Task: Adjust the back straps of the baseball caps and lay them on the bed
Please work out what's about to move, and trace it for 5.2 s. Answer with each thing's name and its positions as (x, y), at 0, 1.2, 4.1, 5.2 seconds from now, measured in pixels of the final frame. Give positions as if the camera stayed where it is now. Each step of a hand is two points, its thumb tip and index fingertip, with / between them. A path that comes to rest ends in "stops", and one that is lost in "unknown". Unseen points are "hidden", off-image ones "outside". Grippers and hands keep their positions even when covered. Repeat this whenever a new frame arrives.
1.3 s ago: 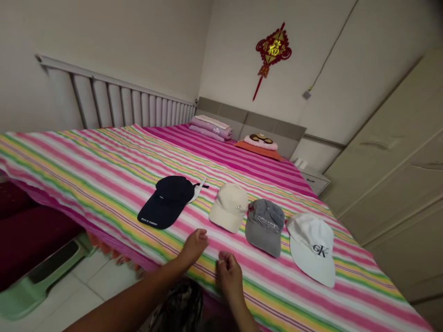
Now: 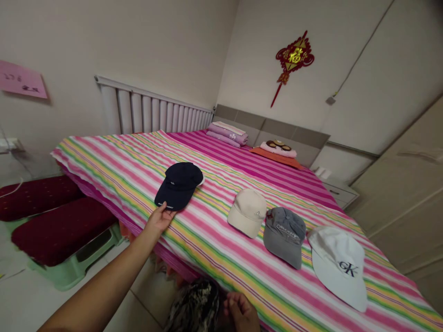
navy blue baseball cap: (180, 184) (178, 186) (242, 299) (250, 317)
left hand: (167, 203)/(168, 198) (163, 193)/(163, 193) unknown
right hand: (227, 296)/(227, 297) (228, 302)/(228, 304) (297, 272)/(288, 273) (298, 292)/(294, 287)

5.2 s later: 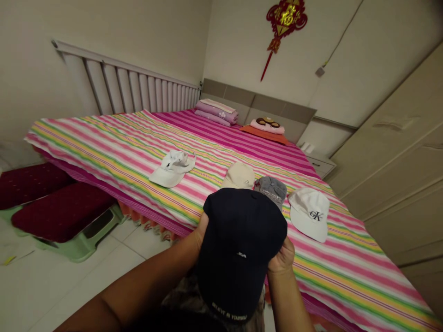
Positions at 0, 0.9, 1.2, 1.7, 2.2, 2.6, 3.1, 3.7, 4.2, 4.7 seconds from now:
navy blue baseball cap: (240, 249) (259, 257) (266, 263) (261, 283) (244, 292) (243, 295) stops
right hand: (274, 227)/(271, 224) (306, 240)/(298, 235) (312, 275)/(304, 261) (315, 290)/(298, 274) (308, 288)/(297, 289) (297, 258)/(291, 256) (275, 246)/(267, 255) (264, 249)/(265, 265) (261, 250)/(263, 267) (261, 250)/(265, 263)

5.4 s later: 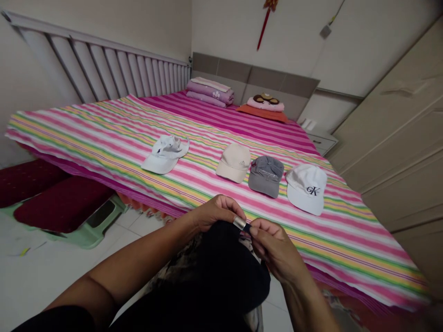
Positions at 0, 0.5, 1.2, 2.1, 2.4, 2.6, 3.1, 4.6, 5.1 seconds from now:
left hand: (242, 222)/(244, 217) (245, 220)/(246, 216) (244, 231)/(248, 219) (247, 229)/(253, 218) (245, 222)/(250, 214) (244, 223)/(250, 215) (244, 221)/(246, 212) (243, 226)/(246, 200) (244, 227)/(247, 201)

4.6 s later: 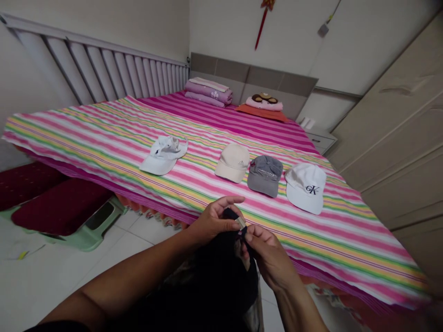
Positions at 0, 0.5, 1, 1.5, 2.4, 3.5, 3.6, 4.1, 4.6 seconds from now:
left hand: (241, 227)/(244, 200) (242, 228)/(245, 202) (242, 219)/(240, 214) (237, 212)/(234, 210) (250, 229)/(242, 235) (245, 237)/(249, 226) (245, 238)/(248, 226) (240, 235)/(245, 225) (251, 235)/(252, 223)
right hand: (243, 232)/(245, 241) (244, 226)/(248, 234) (242, 230)/(242, 224) (243, 234)/(243, 233) (244, 231)/(246, 224) (247, 229)/(251, 215) (247, 229)/(250, 215) (246, 229)/(249, 215) (247, 227)/(252, 213)

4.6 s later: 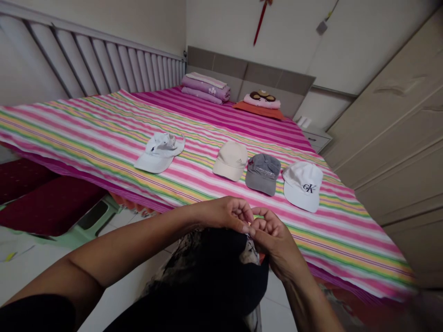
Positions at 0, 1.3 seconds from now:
navy blue baseball cap: (231, 272) (251, 266)
left hand: (251, 236)/(251, 223) (236, 196)/(235, 213)
right hand: (246, 227)/(251, 212) (309, 222)/(294, 230)

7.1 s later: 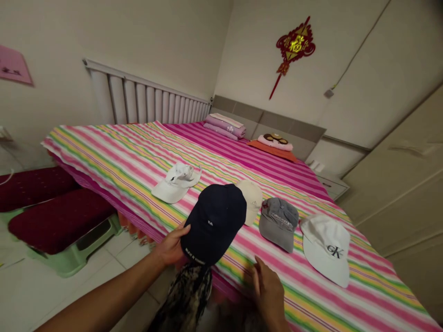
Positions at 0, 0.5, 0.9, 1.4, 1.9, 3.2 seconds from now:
navy blue baseball cap: (215, 221) (222, 177) (218, 184) stops
left hand: (193, 227)/(200, 216) (210, 179)/(210, 175) (203, 185)/(205, 185) (202, 189)/(200, 188) (200, 189)/(199, 189) unknown

